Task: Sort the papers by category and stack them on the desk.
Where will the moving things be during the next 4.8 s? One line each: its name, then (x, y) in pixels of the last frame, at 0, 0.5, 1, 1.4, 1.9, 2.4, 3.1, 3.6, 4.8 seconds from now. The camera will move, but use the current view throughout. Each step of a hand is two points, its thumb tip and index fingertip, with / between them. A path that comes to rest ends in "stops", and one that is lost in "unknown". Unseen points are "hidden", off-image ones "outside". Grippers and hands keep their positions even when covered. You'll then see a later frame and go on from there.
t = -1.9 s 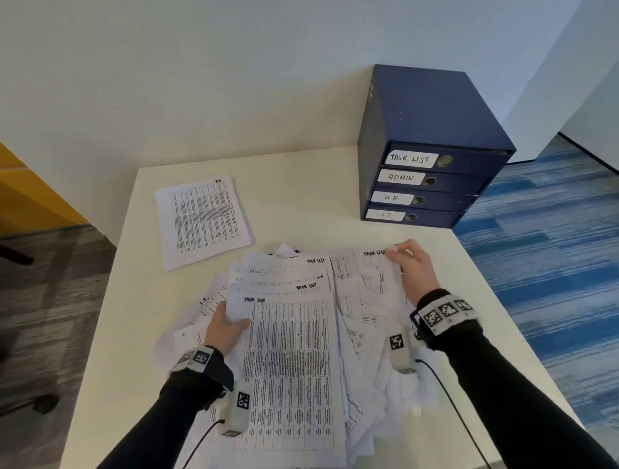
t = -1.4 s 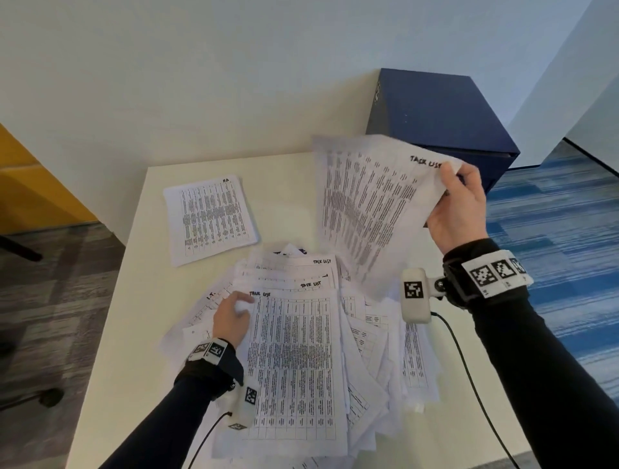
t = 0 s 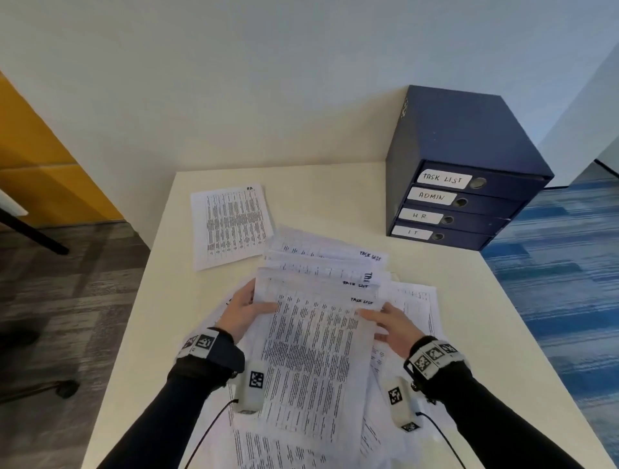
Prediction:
stack of Task List papers: (309, 350) (338, 162) (331, 208) (331, 206) (319, 202) (311, 219) (303, 220) stops
bunch of HR sheets: hidden (330, 316) (330, 316) (330, 316) (330, 316) (330, 316) (330, 316) (330, 316) (313, 315)
stack of IT papers: hidden (281, 356) (281, 356) (281, 356) (281, 356) (281, 356) (281, 356) (285, 407) (332, 410)
left hand: (284, 305)/(278, 279) (298, 164)/(277, 147) (301, 193)/(286, 176) (302, 216)/(296, 205) (289, 229)/(286, 222) (284, 243)/(271, 234) (269, 256)/(263, 248) (281, 312)/(277, 316) (272, 332)/(279, 329)
right hand: (354, 311)/(361, 303) (360, 162)/(364, 152) (359, 199)/(370, 187) (354, 221)/(362, 211) (349, 221)/(353, 211) (344, 236)/(350, 224) (333, 239)/(337, 228) (313, 329)/(312, 331) (340, 348)/(345, 360)

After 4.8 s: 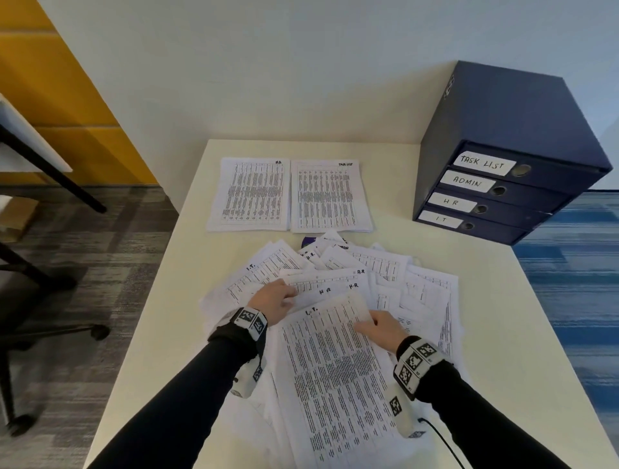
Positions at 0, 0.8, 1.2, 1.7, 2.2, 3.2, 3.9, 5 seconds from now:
bunch of HR sheets: (329, 287) (345, 283) (339, 283) (348, 282) (328, 281) (342, 178) (322, 218) (247, 184)
stack of IT papers: (339, 379) (333, 371) (334, 377) (335, 374) (335, 365) (338, 344) stops
left hand: (288, 299)/(294, 297) (320, 283)/(315, 284) (307, 273)/(308, 269) (325, 288)/(320, 288) (280, 262)/(286, 281) (301, 189)/(283, 165) (293, 251)/(277, 242) (240, 209)/(237, 201)
right hand: (352, 321)/(356, 333) (357, 304)/(369, 301) (358, 313)/(370, 316) (362, 309)/(367, 307) (380, 313)/(389, 315) (397, 160)/(396, 142) (356, 258)/(367, 250) (296, 212)/(296, 207)

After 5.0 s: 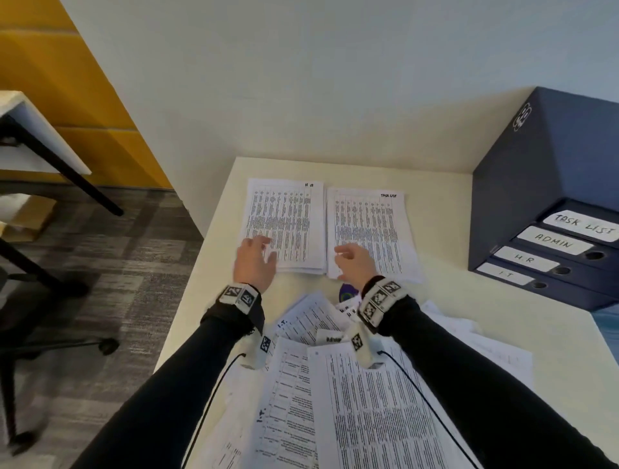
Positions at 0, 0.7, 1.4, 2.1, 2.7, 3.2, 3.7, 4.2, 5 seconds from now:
stack of IT papers: (379, 416) (370, 422) (376, 418) (369, 448) (370, 452) (368, 455) (374, 461) (384, 465) (377, 448)
IT sheet: (308, 319) (308, 319) (308, 319) (308, 319) (308, 319) (308, 319) (308, 319) (308, 319) (295, 348)
left hand: (273, 251)/(269, 240) (283, 357)/(277, 342) (296, 358)/(278, 362) (333, 343)/(338, 323) (331, 352)/(334, 332) (340, 360)/(331, 365) (343, 361)/(335, 376) (293, 378)/(285, 373) (259, 359)/(252, 339)
right hand: (337, 258)/(336, 250) (388, 409)/(427, 374) (427, 369)/(426, 360) (399, 385)/(400, 388) (395, 377)/(401, 386) (386, 387)/(393, 364) (370, 384)/(372, 357) (388, 391)/(392, 384) (374, 369)/(380, 365)

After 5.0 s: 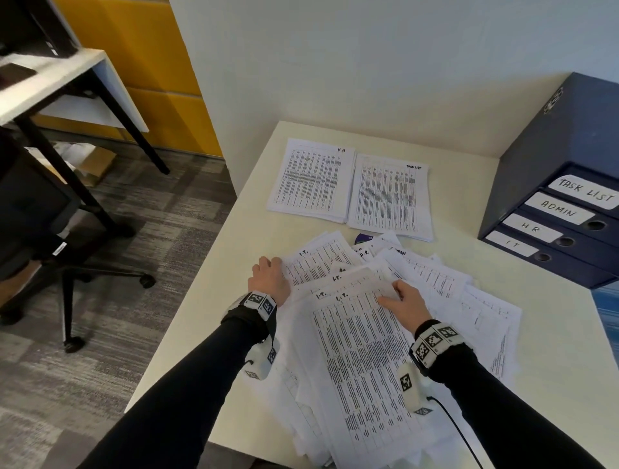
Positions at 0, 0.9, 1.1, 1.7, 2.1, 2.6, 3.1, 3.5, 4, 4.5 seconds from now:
IT sheet: (314, 263) (316, 259) (320, 258) (321, 263) (319, 263) (315, 262) (312, 264) (309, 265) (304, 269) (348, 184)
left hand: (282, 276)/(278, 262) (288, 261)/(284, 264) (293, 253)/(288, 258) (297, 274)/(290, 277) (287, 291)/(291, 283) (291, 285)/(290, 278) (284, 302)/(289, 294) (283, 296)/(283, 293) (286, 269)/(280, 280) (283, 134)/(283, 132)
right hand: (377, 297)/(383, 294) (388, 296)/(398, 278) (392, 296)/(398, 285) (392, 312)/(391, 301) (391, 308)/(393, 299) (391, 308)/(394, 300) (392, 308)/(394, 301) (390, 308)/(394, 302) (386, 310)/(387, 301) (401, 312)/(403, 304)

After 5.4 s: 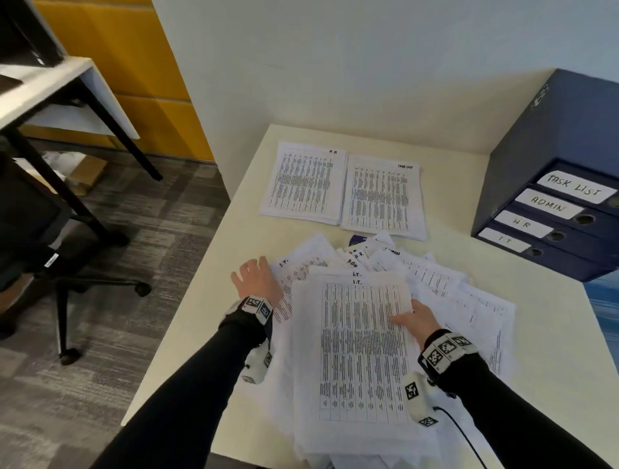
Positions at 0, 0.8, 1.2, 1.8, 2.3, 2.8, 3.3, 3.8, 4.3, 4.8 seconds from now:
stack of IT papers: (360, 353) (363, 350) (399, 354) (351, 364) (354, 367) (358, 364) (359, 384) (357, 389) (364, 394) (366, 398)
IT sheet: (302, 268) (286, 202) (329, 326) (348, 366) (354, 370) hidden hidden hidden hidden hidden
left hand: (271, 278)/(262, 257) (224, 152)/(214, 152) (301, 250)/(286, 241) (321, 291)/(314, 289) (308, 291)/(313, 302) (307, 292)/(309, 303) (304, 289)/(301, 301) (311, 291)/(307, 286) (303, 282)/(309, 282) (314, 289)/(304, 302)
right hand: (391, 321)/(394, 308) (400, 324)/(400, 308) (417, 321)/(403, 298) (396, 314)/(400, 310) (400, 313)/(413, 325) (411, 312)/(417, 323) (402, 333)/(407, 331) (398, 323)/(404, 324) (409, 333)/(419, 333) (404, 325)/(415, 329)

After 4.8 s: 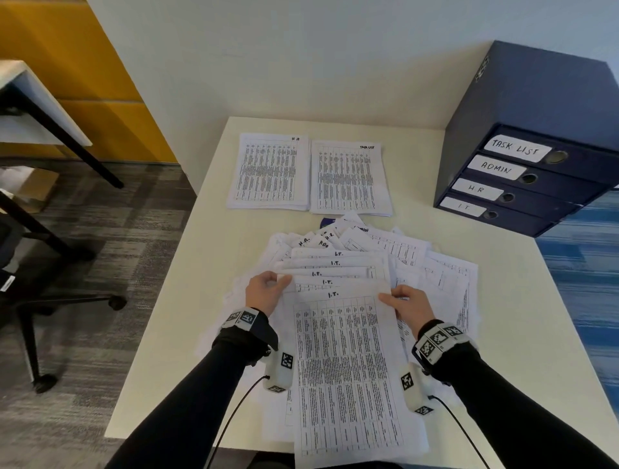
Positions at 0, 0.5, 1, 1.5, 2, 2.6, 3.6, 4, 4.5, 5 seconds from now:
stack of IT papers: (348, 369) (351, 368) (348, 366) (358, 360) (362, 352) (359, 351) (353, 315) (352, 199) (342, 222) (343, 221)
IT sheet: hidden hidden hidden (274, 273) (276, 272) (267, 222) (353, 310) hidden hidden hidden
left hand: (288, 274)/(280, 287) (281, 282)/(281, 272) (293, 274)/(274, 282) (251, 278)/(252, 272) (273, 293)/(275, 284) (213, 193)/(223, 182) (314, 246)/(290, 222) (306, 182)/(268, 166) (305, 214)/(284, 201) (307, 216)/(290, 199)
right hand: (377, 296)/(387, 299) (387, 299)/(389, 300) (373, 300)/(390, 282) (386, 300)/(395, 273) (394, 300)/(404, 278) (388, 305)/(392, 284) (382, 297)/(386, 281) (383, 204)/(391, 184) (377, 209)/(412, 181) (386, 190)/(393, 157)

